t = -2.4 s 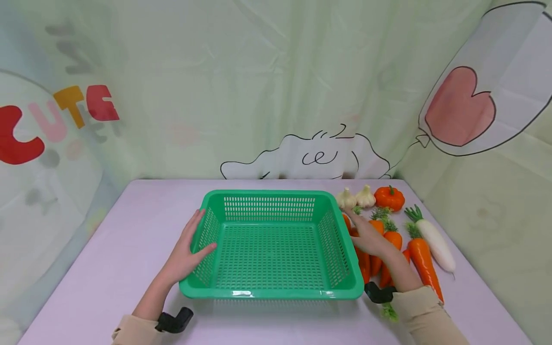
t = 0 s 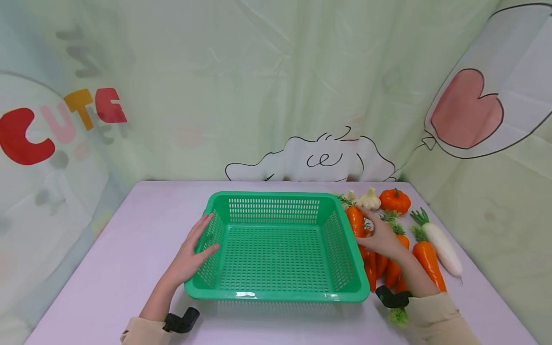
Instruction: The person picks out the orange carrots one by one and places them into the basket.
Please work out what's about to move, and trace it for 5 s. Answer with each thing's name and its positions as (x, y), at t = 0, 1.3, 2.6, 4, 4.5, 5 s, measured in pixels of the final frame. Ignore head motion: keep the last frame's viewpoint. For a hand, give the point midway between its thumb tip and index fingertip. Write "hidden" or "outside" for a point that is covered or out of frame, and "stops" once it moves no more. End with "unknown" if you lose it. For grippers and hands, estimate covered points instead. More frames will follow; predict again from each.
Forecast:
orange carrot with green top: (356, 229) (369, 228) (356, 228) (333, 226) (325, 223) (315, 216)
right hand: (365, 220) (379, 210) (366, 212) (341, 209) (332, 206) (322, 199)

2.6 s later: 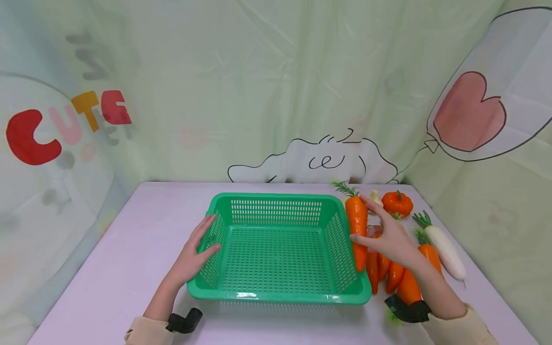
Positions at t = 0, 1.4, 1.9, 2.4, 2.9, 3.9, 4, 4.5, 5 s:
orange carrot with green top: (358, 230) (335, 228) (327, 224) (316, 218) (299, 214) (272, 227) (270, 228) (263, 237) (258, 242)
right hand: (367, 214) (343, 211) (334, 208) (324, 201) (308, 199) (279, 214) (278, 216) (269, 225) (265, 230)

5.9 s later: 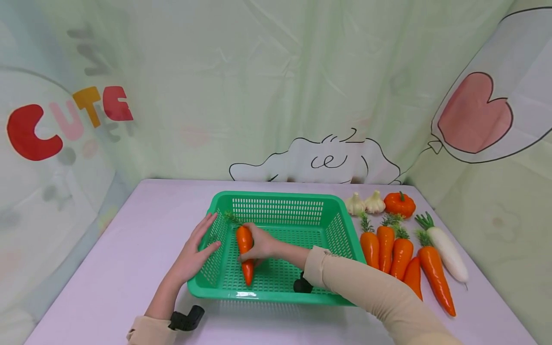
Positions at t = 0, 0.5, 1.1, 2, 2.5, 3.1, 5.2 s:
right hand: (253, 242) (254, 243) (255, 235) (271, 232) (291, 224) (317, 222) (382, 224)

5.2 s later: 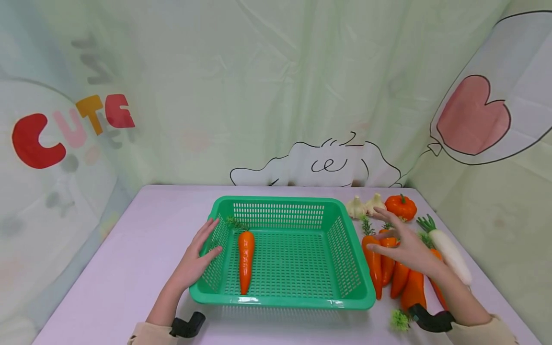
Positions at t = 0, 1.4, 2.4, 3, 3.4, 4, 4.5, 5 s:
orange carrot with green top: (373, 263) (373, 263) (368, 258) (365, 252) (365, 250) (369, 250) (375, 242) (365, 236)
right hand: (383, 226) (383, 238) (368, 243) (362, 247) (365, 248) (379, 237) (386, 225) (376, 217)

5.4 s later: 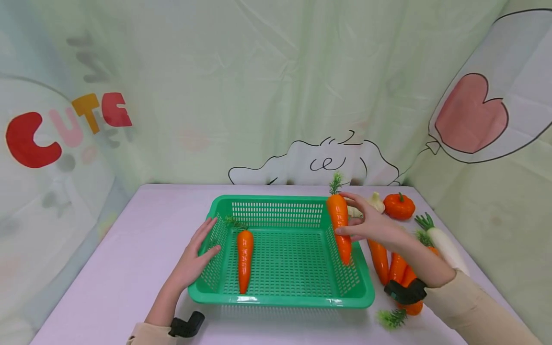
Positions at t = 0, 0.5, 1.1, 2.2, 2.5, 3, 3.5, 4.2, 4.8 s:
orange carrot with green top: (341, 227) (315, 224) (293, 232) (269, 249) (265, 253) (264, 255) stops
right hand: (351, 209) (325, 208) (301, 218) (276, 238) (272, 242) (271, 243) (270, 243) (276, 231) (305, 220)

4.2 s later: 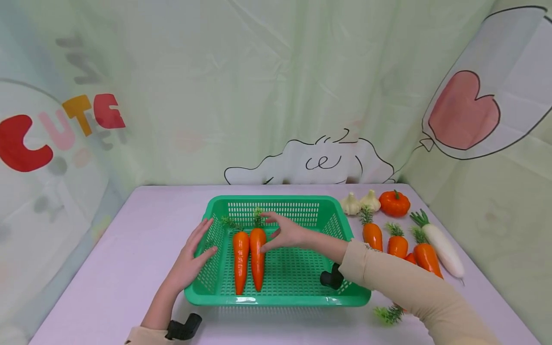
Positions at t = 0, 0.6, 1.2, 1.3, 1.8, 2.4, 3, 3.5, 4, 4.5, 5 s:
orange carrot with green top: (373, 239) (373, 239) (373, 239) (373, 239) (373, 239) (373, 239) (373, 239) (371, 250) (371, 250) (372, 246) (370, 233)
right hand: (273, 231) (301, 219) (341, 214) (348, 214) (376, 214) (385, 221) (383, 225) (377, 233) (376, 236) (376, 232) (373, 219)

